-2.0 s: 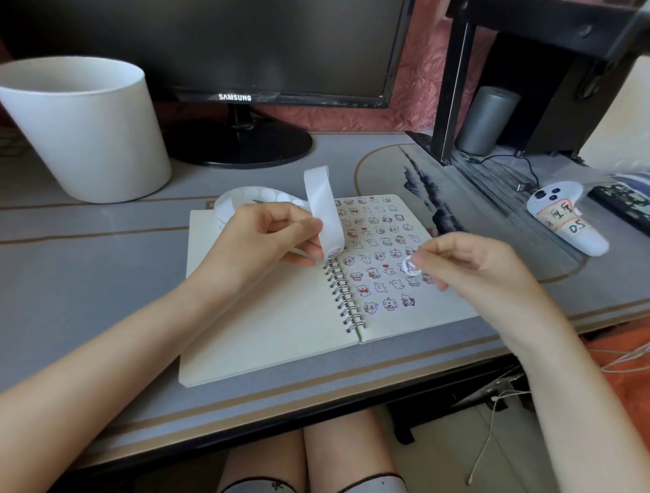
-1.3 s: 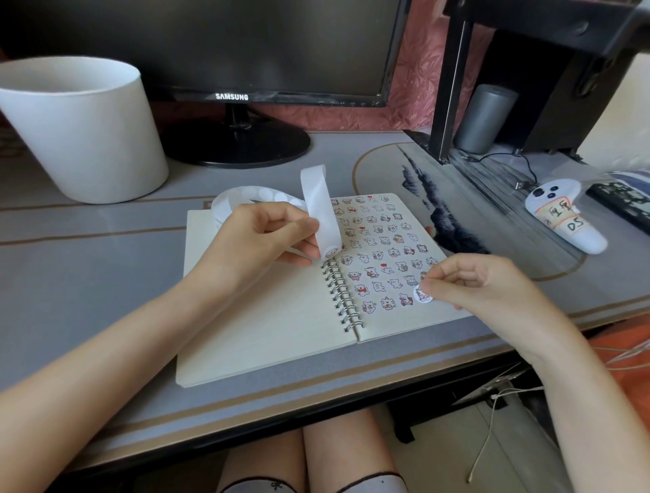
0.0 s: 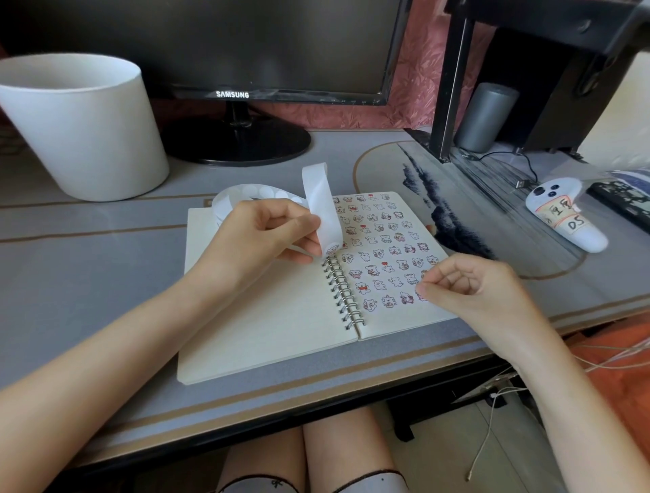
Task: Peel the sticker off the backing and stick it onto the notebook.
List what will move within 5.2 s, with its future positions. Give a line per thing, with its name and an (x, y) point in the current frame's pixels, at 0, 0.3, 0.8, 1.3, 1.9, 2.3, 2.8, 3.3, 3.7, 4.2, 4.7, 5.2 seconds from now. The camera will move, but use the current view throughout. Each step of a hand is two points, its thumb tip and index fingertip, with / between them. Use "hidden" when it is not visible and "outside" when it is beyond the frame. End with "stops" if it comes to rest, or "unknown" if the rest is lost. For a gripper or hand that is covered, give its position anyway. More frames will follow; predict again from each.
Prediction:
round cartoon sticker: (332, 249) (332, 249) (332, 249) (332, 247) (330, 241) (329, 237) (335, 228) (335, 231) (335, 234) (333, 241) (427, 268) (440, 286)
left hand: (314, 219)/(321, 234) (314, 219)/(319, 235) (315, 219)/(321, 234) (315, 218)/(320, 232) (310, 207)/(316, 226) (309, 204)/(316, 223) (325, 222)/(330, 230) (329, 225)/(334, 229) (330, 227)/(336, 230) (325, 224)/(327, 241) (318, 218)/(320, 237) (315, 219)/(319, 237)
right hand: (411, 290)/(419, 286) (418, 284)/(425, 275) (414, 277)/(423, 274) (424, 290)/(428, 275) (398, 244)/(400, 239) (334, 236)/(335, 218) (342, 226)/(337, 216) (336, 231)/(338, 221) (336, 233)/(337, 222) (336, 241)/(338, 242) (424, 259)/(426, 259) (434, 279)/(440, 277)

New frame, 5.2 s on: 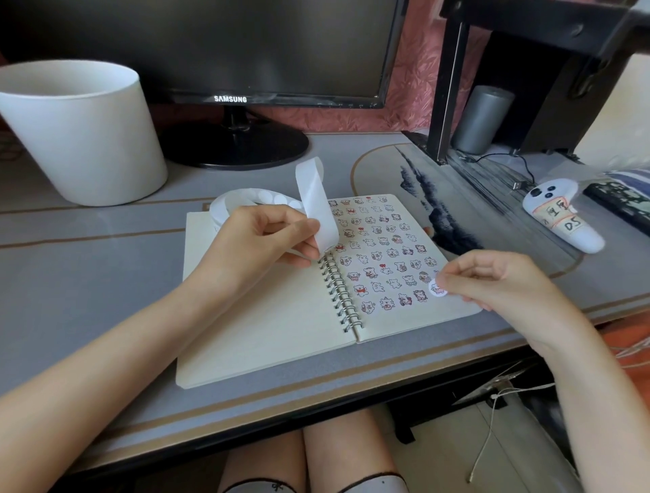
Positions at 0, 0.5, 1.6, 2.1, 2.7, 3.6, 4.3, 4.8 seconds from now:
left hand: (313, 222)/(317, 240) (315, 222)/(317, 240) (316, 222)/(318, 240) (315, 222)/(319, 239) (318, 220)/(319, 240) (314, 210)/(323, 233) (318, 225)/(324, 236) (320, 226)/(331, 234)
right hand: (432, 280)/(437, 279) (431, 286)/(436, 282) (429, 289)/(442, 268) (426, 280)/(435, 271) (442, 288)/(441, 273) (335, 237)/(334, 226) (329, 237)/(332, 222) (333, 237)/(333, 228)

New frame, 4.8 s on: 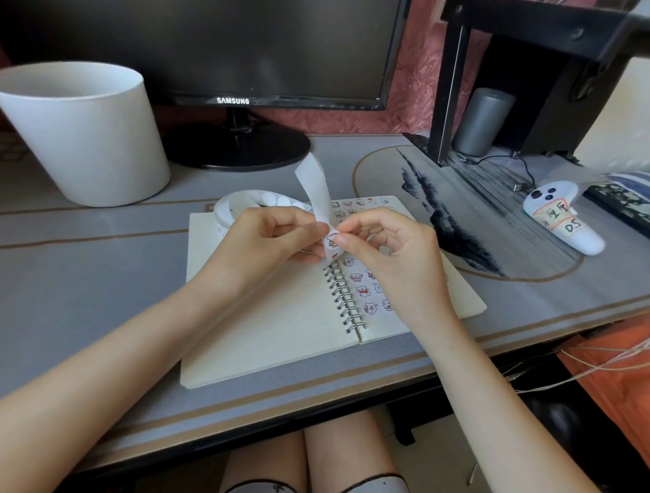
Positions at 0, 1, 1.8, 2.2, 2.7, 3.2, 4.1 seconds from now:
round cartoon sticker: (333, 241) (451, 282) (457, 289) stops
left hand: (323, 227)/(334, 235) (318, 224)/(320, 241) stops
right hand: (335, 238)/(336, 229) (446, 272)/(446, 274) (451, 281)/(452, 282) (449, 281)/(452, 281) (448, 281)/(450, 281) (444, 284)/(450, 282) (442, 278)/(453, 270)

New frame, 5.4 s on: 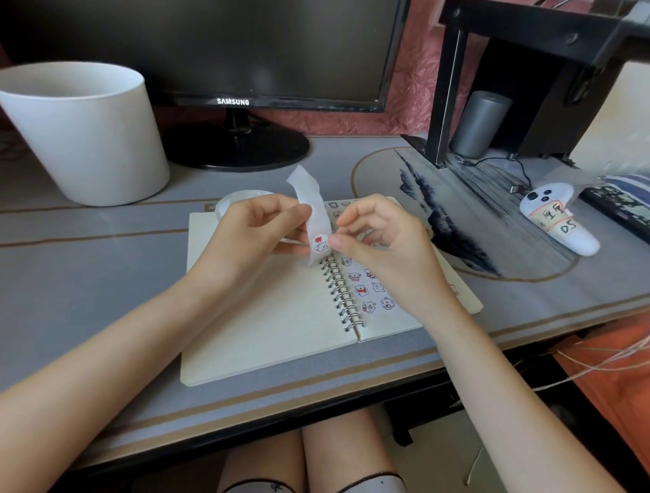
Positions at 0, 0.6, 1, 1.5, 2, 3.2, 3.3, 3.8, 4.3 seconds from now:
round cartoon sticker with red heart: (320, 243) (328, 233) (330, 238) (330, 242) (383, 315) (377, 324) stops
left hand: (306, 208)/(315, 224) (321, 228)/(327, 231) (324, 227)/(329, 233) (320, 224)/(324, 237) (319, 224)/(319, 240) stops
right hand: (327, 239)/(338, 225) (334, 229)/(332, 220) (335, 235)/(333, 230) (335, 237)/(338, 238) (378, 310)/(383, 308) (368, 319)/(375, 319) (369, 319)/(376, 319) (369, 320)/(377, 317) (368, 306)/(381, 296)

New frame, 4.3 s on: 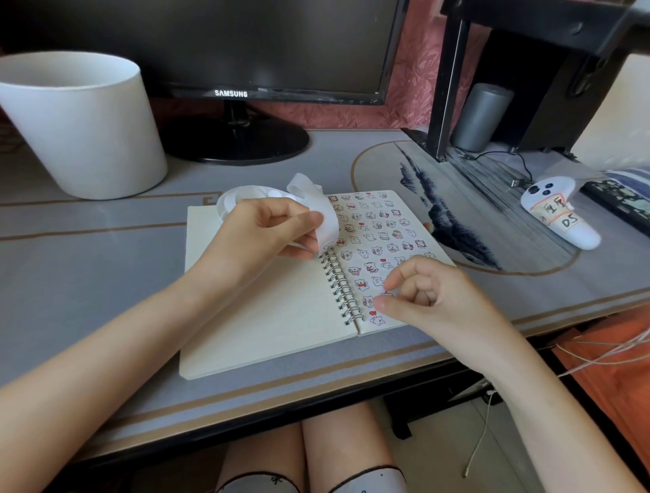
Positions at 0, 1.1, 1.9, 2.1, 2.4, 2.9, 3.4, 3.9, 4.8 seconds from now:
round cartoon sticker: hidden (329, 241) (331, 230) (332, 230) (333, 233) (331, 237) (333, 239) (398, 307) (396, 312)
left hand: (318, 216)/(318, 233) (316, 208)/(319, 227) (325, 220)/(330, 230) (325, 221)/(331, 228) (326, 223)/(330, 232) (324, 222)/(327, 233) (321, 217)/(320, 234) stops
right hand: (369, 299)/(382, 290) (360, 240)/(362, 232) (335, 229)/(335, 217) (336, 231)/(334, 218) (336, 232)/(333, 223) (337, 234)/(335, 229) (341, 241)/(341, 238) (391, 303)/(398, 301) (388, 307)/(394, 307)

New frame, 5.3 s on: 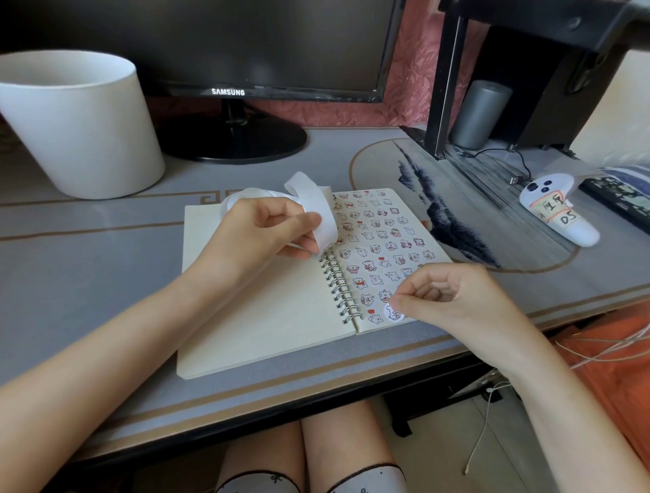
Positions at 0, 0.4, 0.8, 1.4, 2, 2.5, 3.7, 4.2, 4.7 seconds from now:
round cartoon sticker: hidden hidden hidden hidden hidden (329, 238) (331, 238) (410, 285) (414, 307)
left hand: (317, 217)/(314, 236) (316, 217)/(315, 236) (316, 216)/(315, 236) (318, 215)/(315, 234) (314, 209)/(314, 229) (310, 202)/(314, 223) (321, 219)/(324, 233) stops
right hand: (386, 305)/(392, 305) (383, 306)/(392, 308) (384, 307)/(394, 290) (383, 297)/(393, 285) (396, 282)/(396, 275) (328, 232)/(335, 217) (336, 235)/(337, 236) (403, 279)/(409, 276) (402, 304)/(408, 301)

